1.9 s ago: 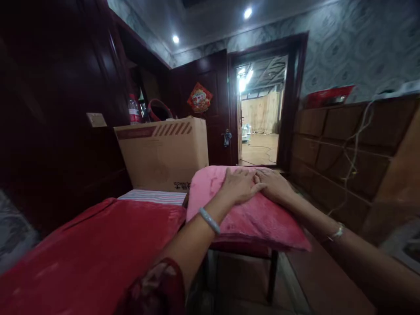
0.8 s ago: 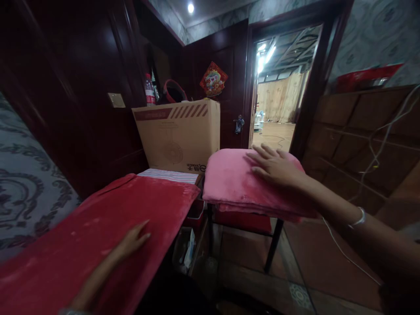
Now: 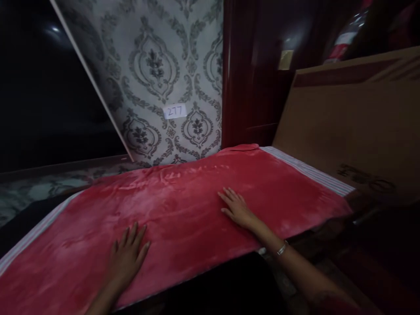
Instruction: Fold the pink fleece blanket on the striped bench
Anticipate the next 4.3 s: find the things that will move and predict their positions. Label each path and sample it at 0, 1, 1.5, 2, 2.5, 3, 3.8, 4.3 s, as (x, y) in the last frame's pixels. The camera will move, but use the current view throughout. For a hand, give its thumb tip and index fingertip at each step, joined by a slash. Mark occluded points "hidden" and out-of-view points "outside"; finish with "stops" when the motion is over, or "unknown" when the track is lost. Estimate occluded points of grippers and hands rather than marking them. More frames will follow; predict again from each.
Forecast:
left hand: (143, 244)/(143, 228) (142, 247)/(144, 242) (148, 254)/(141, 241) (137, 275)/(126, 261) (154, 244)/(150, 229) (158, 235)/(151, 220) (125, 224)/(123, 215) (33, 269)/(31, 259)

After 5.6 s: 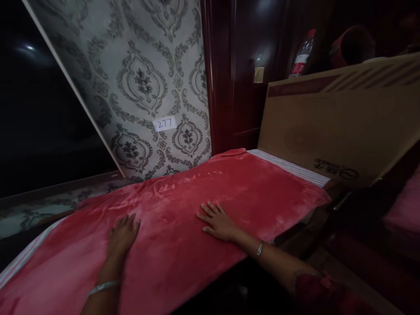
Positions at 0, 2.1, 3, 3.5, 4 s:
coral-pink fleece blanket: (180, 223) (208, 199) stops
right hand: (202, 232)/(197, 215) (256, 155)/(259, 156) (285, 164)/(288, 161) (284, 175)/(288, 170) (297, 179)/(302, 174)

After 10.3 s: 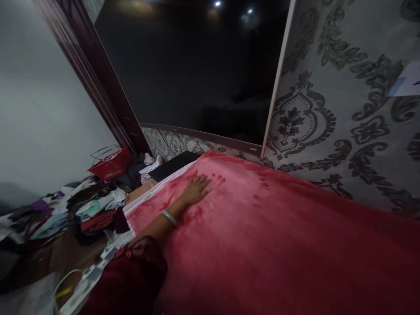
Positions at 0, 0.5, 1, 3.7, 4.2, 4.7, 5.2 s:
left hand: (207, 189)/(209, 180) (184, 181)/(184, 170) (282, 190)/(276, 177) unknown

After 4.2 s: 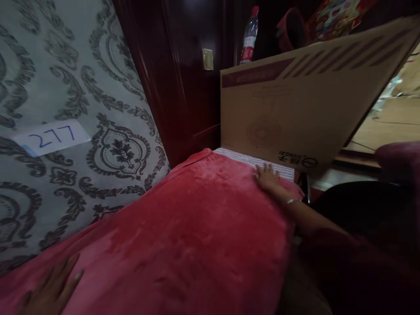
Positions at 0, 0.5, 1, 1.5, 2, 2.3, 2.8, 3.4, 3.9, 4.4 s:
coral-pink fleece blanket: (151, 258) (151, 258) (151, 258) (151, 258) (151, 258) (151, 258) (151, 258) (151, 258) (170, 290) outside
right hand: (253, 174)/(255, 167) (272, 189)/(271, 181) (258, 206)/(255, 194) outside/(212, 308) (191, 297)/(177, 268) outside outside outside outside (286, 281)/(256, 273)

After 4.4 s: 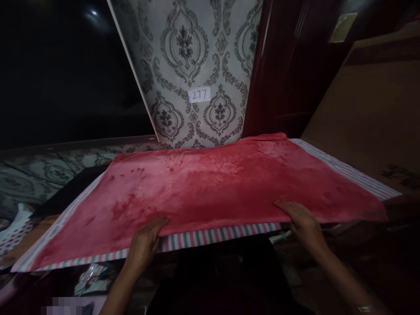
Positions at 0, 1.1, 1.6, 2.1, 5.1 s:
coral-pink fleece blanket: (210, 186) (198, 192) stops
left hand: (153, 237)/(169, 221) (117, 237)/(118, 217) (117, 200)/(113, 193) unknown

